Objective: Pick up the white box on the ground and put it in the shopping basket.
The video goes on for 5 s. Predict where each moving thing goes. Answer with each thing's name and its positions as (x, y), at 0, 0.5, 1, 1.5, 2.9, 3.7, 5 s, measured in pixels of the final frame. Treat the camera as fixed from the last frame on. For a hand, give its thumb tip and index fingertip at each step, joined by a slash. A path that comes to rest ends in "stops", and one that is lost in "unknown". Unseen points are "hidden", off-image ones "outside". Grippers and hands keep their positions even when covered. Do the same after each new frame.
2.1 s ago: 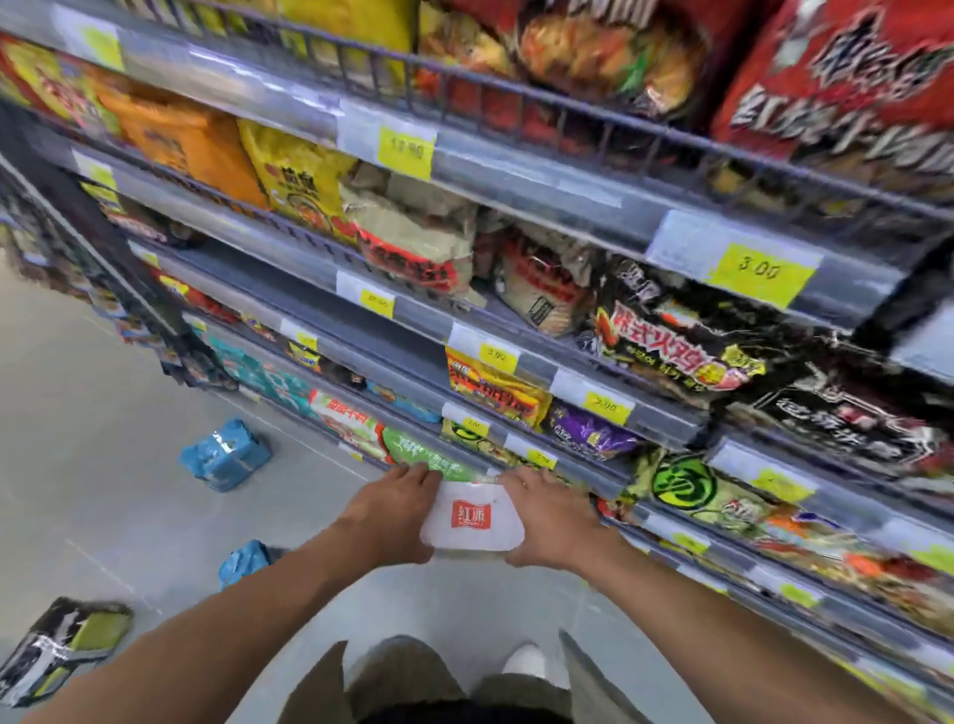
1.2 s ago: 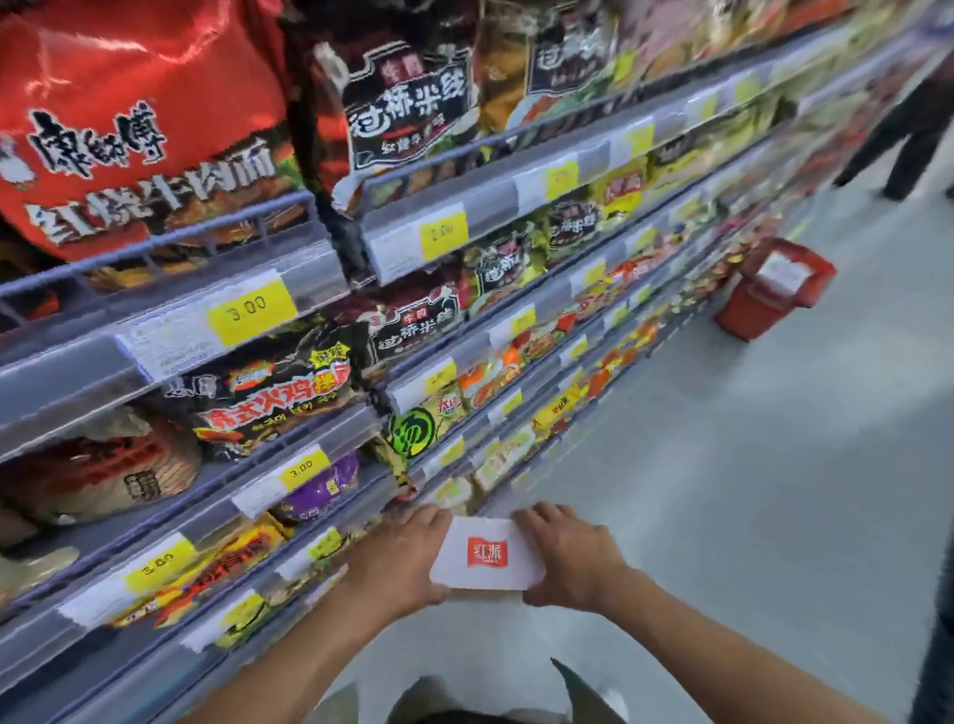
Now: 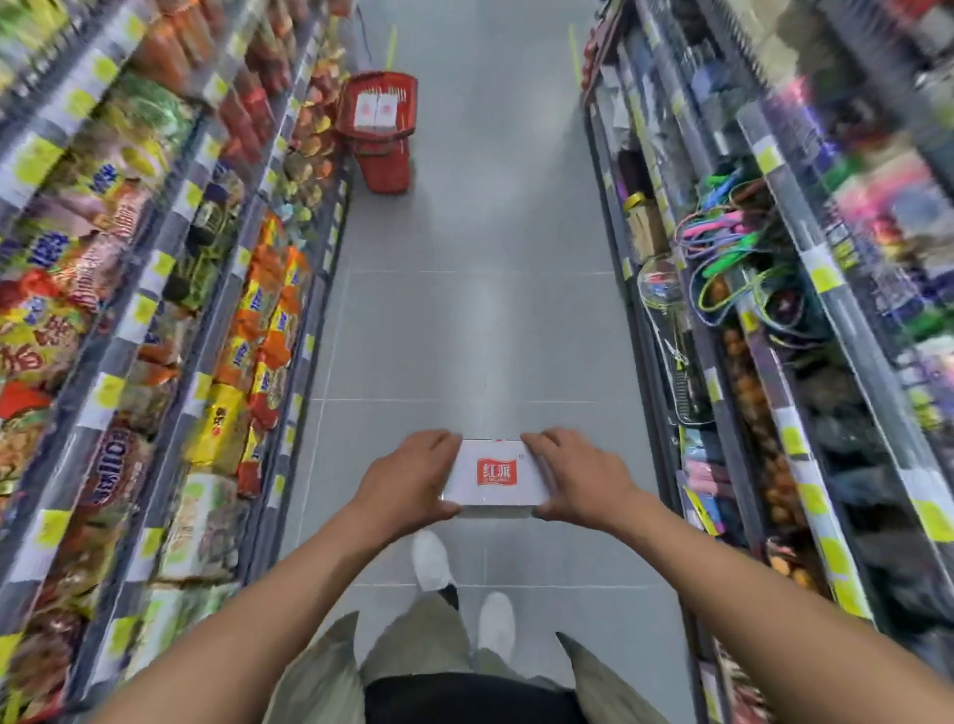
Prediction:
white box with red logo: (496, 473) (489, 377) (500, 291) (532, 208) (497, 53) (422, 23) (400, 85)
left hand: (466, 506)/(464, 441) (449, 364)/(450, 318) (470, 254)/(473, 219) (525, 159)/(519, 133) outside outside (377, 36)/(372, 30)
right hand: (532, 506)/(524, 431) (508, 369)/(502, 314) (511, 263)/(516, 220) (563, 163)/(555, 132) outside outside (406, 33)/(401, 42)

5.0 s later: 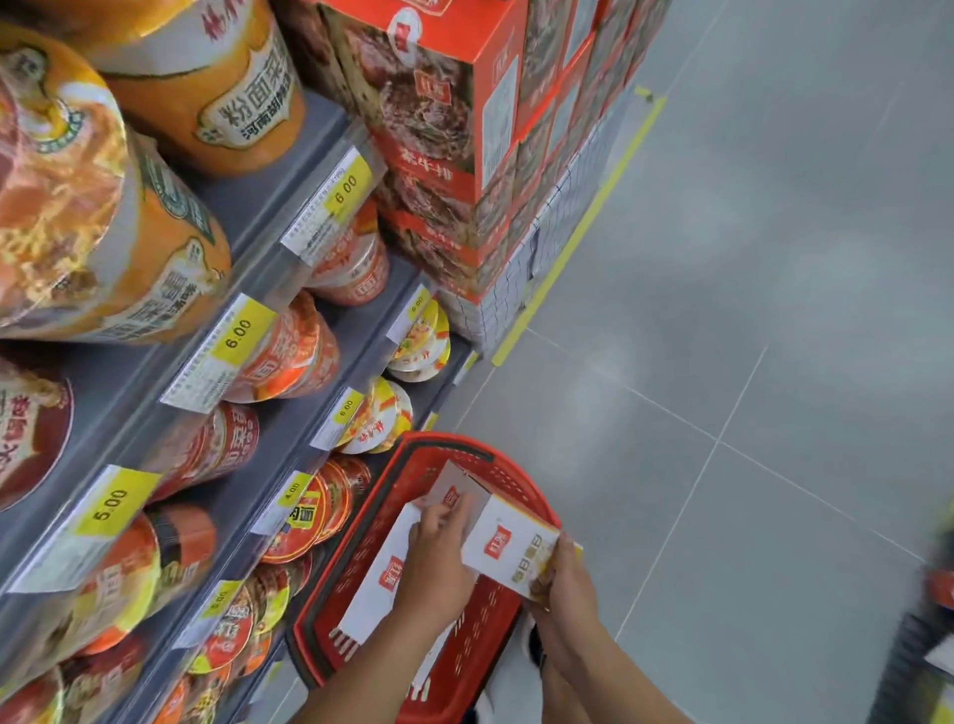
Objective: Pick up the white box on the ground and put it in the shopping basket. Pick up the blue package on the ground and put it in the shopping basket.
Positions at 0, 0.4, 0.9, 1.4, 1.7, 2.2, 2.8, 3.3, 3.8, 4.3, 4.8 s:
white box with red logo: (499, 534) (479, 520) (472, 504) (475, 509) (475, 509) (475, 509) (475, 509) hidden hidden hidden hidden
left hand: (457, 555)/(466, 485) (437, 547)/(442, 491) (445, 554)/(431, 495) (443, 587)/(416, 515) outside/(341, 632) unknown
right hand: (560, 536)/(532, 542) (503, 530)/(502, 527) (467, 513)/(487, 510) (452, 580)/(496, 504) outside/(467, 581) unknown

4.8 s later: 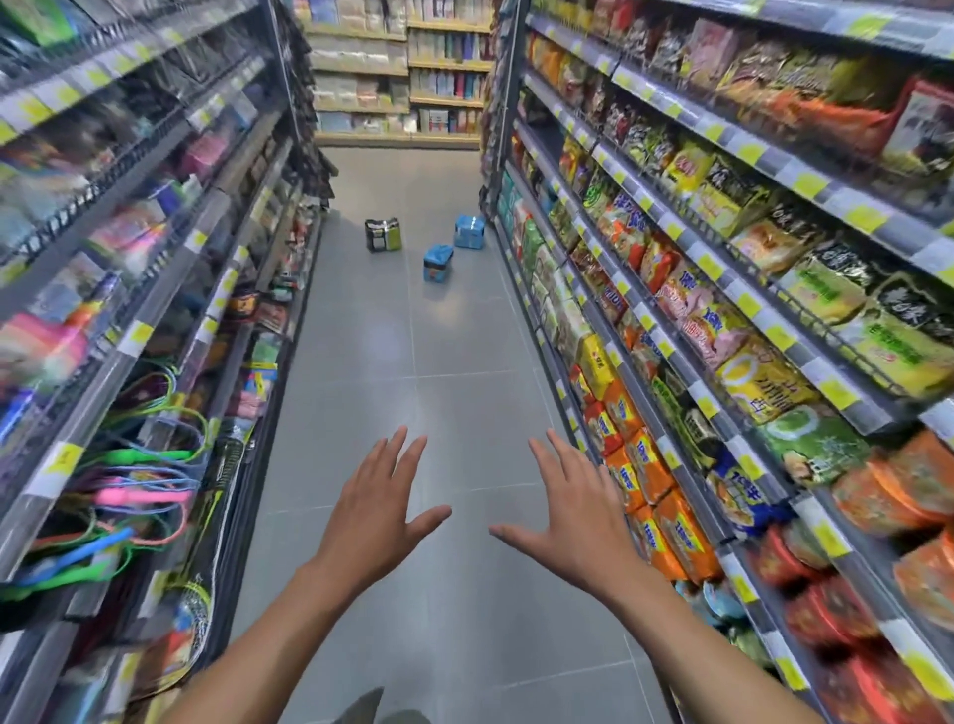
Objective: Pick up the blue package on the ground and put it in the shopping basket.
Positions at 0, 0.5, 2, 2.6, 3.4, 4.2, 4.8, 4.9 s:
left hand: (446, 504)/(419, 433) (430, 409)/(405, 358) (411, 188)/(398, 168) (414, 151)/(406, 134) (438, 135)/(426, 127) (423, 146)/(409, 146) (423, 220)/(416, 229) (420, 233)/(417, 243)
right hand: (491, 519)/(536, 430) (460, 402)/(491, 341) (438, 181)/(457, 166) (435, 143)/(454, 131) (458, 129)/(467, 121) (433, 139)/(435, 136) (436, 214)/(437, 216) (435, 226)/(436, 229)

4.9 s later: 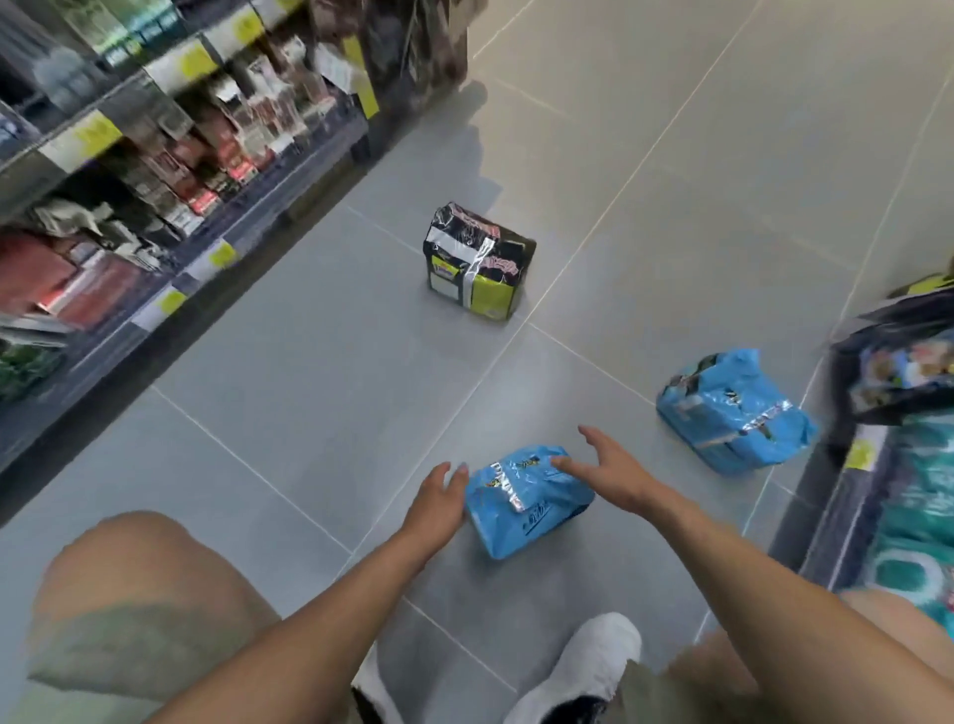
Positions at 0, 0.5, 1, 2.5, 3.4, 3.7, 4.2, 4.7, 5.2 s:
left hand: (464, 463)/(450, 462) (461, 483)/(496, 491) (411, 438)/(461, 465) unknown
right hand: (550, 462)/(580, 428) (549, 438)/(538, 472) (567, 411)/(548, 461) unknown

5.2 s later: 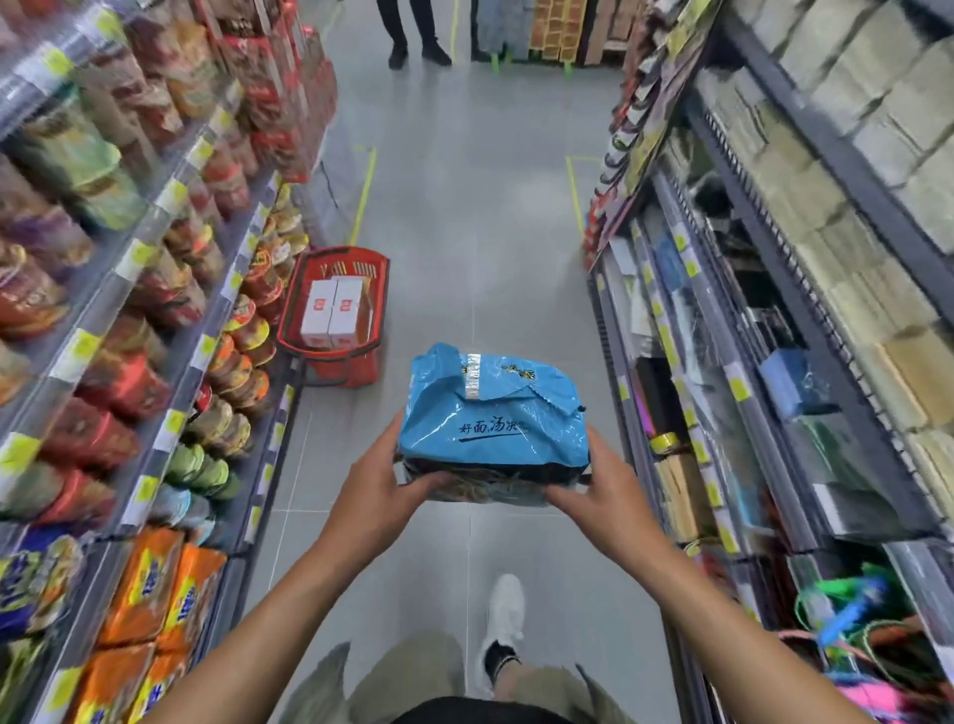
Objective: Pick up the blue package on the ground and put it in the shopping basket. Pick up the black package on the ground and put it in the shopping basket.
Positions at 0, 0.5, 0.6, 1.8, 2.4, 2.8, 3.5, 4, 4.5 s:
blue noodle package: (493, 425) (391, 265) (368, 245) (330, 213) (322, 213) (330, 227) stops
left hand: (446, 472)/(428, 407) (363, 307)/(335, 268) (338, 283)/(315, 249) (320, 223)/(315, 209) (316, 232)/(305, 228) (295, 193)/(286, 180) (264, 57)/(235, 17) (208, 102)/(150, 71) (178, 259)/(78, 248)
right hand: (541, 488)/(548, 425) (432, 287)/(426, 253) (405, 269)/(402, 234) (348, 226)/(351, 221) (321, 219)/(337, 223) (301, 168)/(322, 162) (282, 41)/(279, 18) (215, 61)/(185, 54) (168, 211)/(65, 201)

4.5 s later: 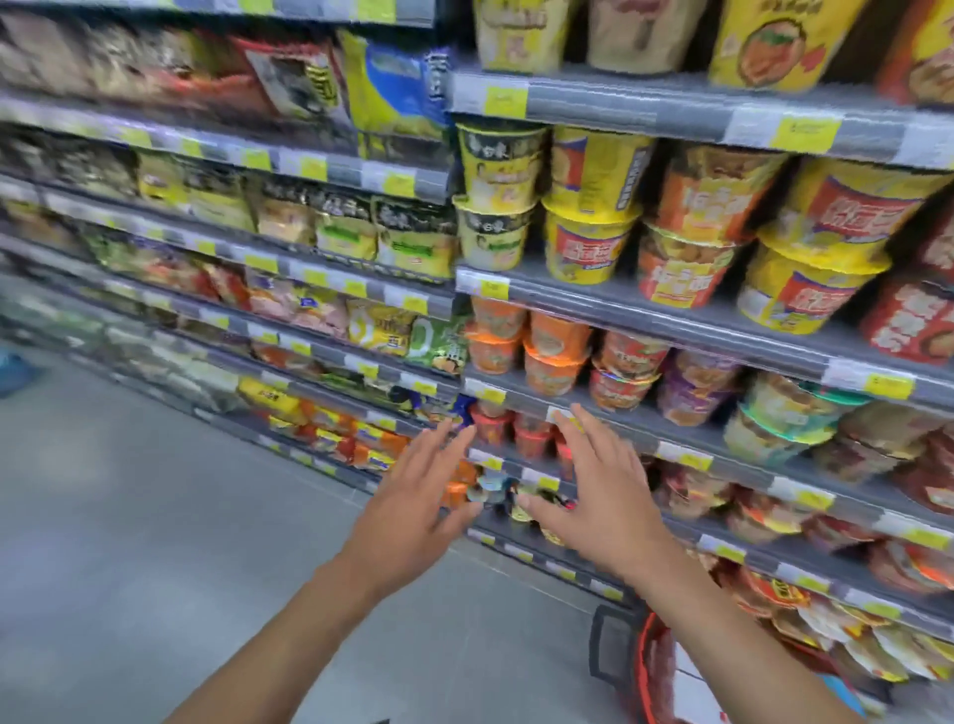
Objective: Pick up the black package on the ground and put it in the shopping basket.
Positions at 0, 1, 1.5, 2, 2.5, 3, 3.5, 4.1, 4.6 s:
left hand: (478, 497)/(468, 423) outside outside outside outside outside outside outside outside
right hand: (519, 491)/(554, 409) outside/(13, 407) outside outside outside outside outside outside outside

